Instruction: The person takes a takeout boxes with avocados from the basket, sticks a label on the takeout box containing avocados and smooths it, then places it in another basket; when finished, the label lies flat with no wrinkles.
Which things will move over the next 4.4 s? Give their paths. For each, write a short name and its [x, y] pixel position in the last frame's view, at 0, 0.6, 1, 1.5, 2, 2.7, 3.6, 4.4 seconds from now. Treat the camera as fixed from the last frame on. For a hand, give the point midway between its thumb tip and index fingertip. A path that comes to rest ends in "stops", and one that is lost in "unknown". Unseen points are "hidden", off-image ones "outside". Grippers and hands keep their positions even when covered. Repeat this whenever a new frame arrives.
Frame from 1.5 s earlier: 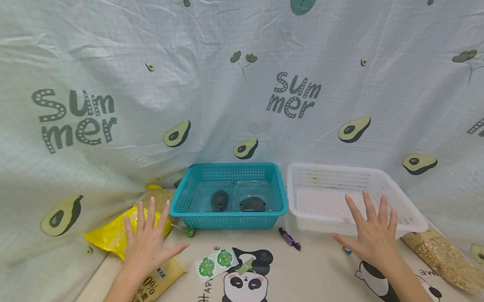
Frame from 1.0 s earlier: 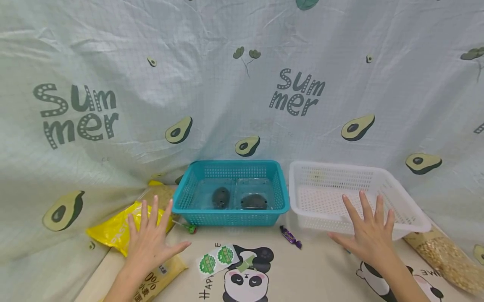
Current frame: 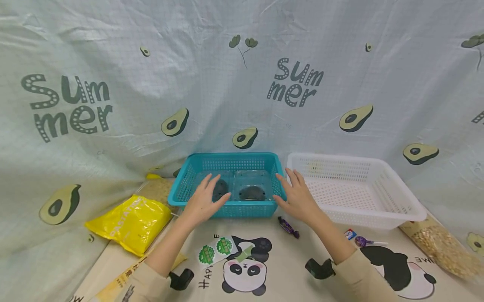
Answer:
clear takeout box with avocado: [252, 187] [251, 184] [251, 182] [250, 177] [255, 174] [265, 251] [260, 247] [260, 247]
left hand: [221, 184] [239, 185] [240, 185] [236, 176] [236, 172] [247, 248] [223, 233] [221, 232]
right hand: [273, 185] [254, 181] [254, 183] [255, 173] [267, 172] [281, 247] [280, 240] [276, 238]

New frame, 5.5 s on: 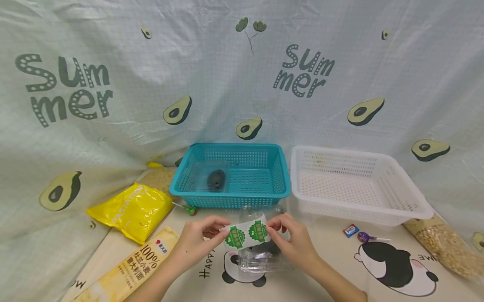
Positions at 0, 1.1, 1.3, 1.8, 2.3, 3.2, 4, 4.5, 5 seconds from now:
clear takeout box with avocado: [262, 249] [262, 249] [262, 249] [262, 249] [262, 249] [262, 249] [262, 249] [266, 241] [280, 230]
round green label sticker: [258, 231] [269, 226] [270, 226] [267, 225] [265, 230] [265, 233] [265, 231] [266, 232] [281, 220]
round green label sticker: [235, 237] [204, 233] [202, 242] stops
white sticker backing paper: [247, 234] [208, 229] [206, 237] stops
left hand: [228, 229] [195, 228] [196, 232] [239, 225] [258, 224] [264, 233] [254, 241] [247, 250] [257, 244]
right hand: [265, 229] [275, 225] [275, 225] [272, 225] [270, 228] [266, 229] [271, 235] [278, 241] [296, 232]

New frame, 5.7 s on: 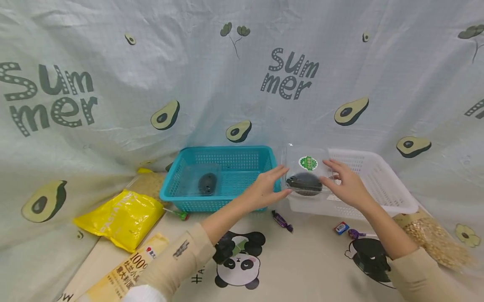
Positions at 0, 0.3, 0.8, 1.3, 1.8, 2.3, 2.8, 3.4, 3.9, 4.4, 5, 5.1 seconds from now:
clear takeout box with avocado: [306, 172] [309, 171] [309, 179] [306, 182] stops
clear takeout box with avocado: [200, 180] [200, 180] [200, 180] [200, 180] [200, 180] [202, 180] [212, 175] [235, 190] [242, 245] [235, 244] stops
round green label sticker: [308, 163] [311, 165] [310, 179] stops
round green label sticker: [193, 246] [193, 246] [193, 246] [193, 246] [193, 246] [193, 246] [193, 246] [193, 246] [193, 246] [193, 246] [196, 240] [199, 236]
left hand: [288, 179] [295, 179] [293, 195] [260, 181] [189, 176] [188, 179] [199, 172] [222, 203] [232, 259] [205, 233] [198, 229] [200, 227]
right hand: [318, 170] [320, 168] [317, 183] [295, 173] [230, 176] [210, 185] [218, 174] [257, 201] [271, 253] [270, 250] [265, 245] [257, 243]

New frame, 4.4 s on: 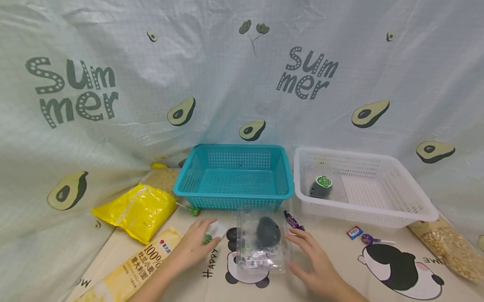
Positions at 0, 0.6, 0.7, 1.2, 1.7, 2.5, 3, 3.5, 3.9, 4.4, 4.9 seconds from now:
round green label sticker: [207, 239] [209, 236] [212, 232] [240, 242] [248, 234] [251, 237] [262, 233] [264, 230] stops
white sticker backing paper: [214, 232] [215, 232] [217, 230] [240, 236] [245, 227] [235, 229] [201, 225] stops
left hand: [217, 230] [210, 226] [213, 223] [240, 232] [230, 229] [219, 229] [183, 226] [189, 218] [245, 224] [251, 225] [253, 228]
right hand: [283, 250] [277, 245] [270, 243] [240, 237] [253, 235] [256, 236] [268, 233] [269, 231] [267, 227] stops

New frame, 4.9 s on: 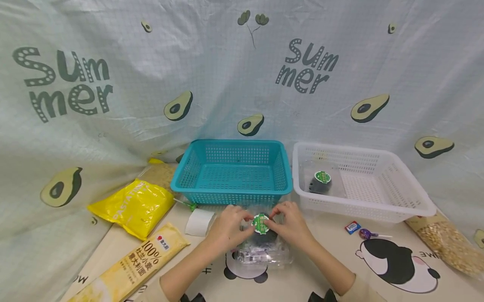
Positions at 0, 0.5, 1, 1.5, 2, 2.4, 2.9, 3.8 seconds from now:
clear takeout box with avocado: [264, 237] [264, 237] [264, 237] [270, 241] [292, 257] [348, 208] [364, 173] [366, 185]
round green label sticker: [261, 224] [261, 225] [260, 224] [261, 224] [276, 233] [329, 190] [361, 162] [363, 179]
left hand: [251, 225] [258, 232] [250, 234] [240, 244] [253, 253] [301, 209] [337, 178] [356, 201]
right hand: [265, 221] [258, 225] [263, 227] [271, 242] [289, 253] [342, 214] [372, 183] [376, 190]

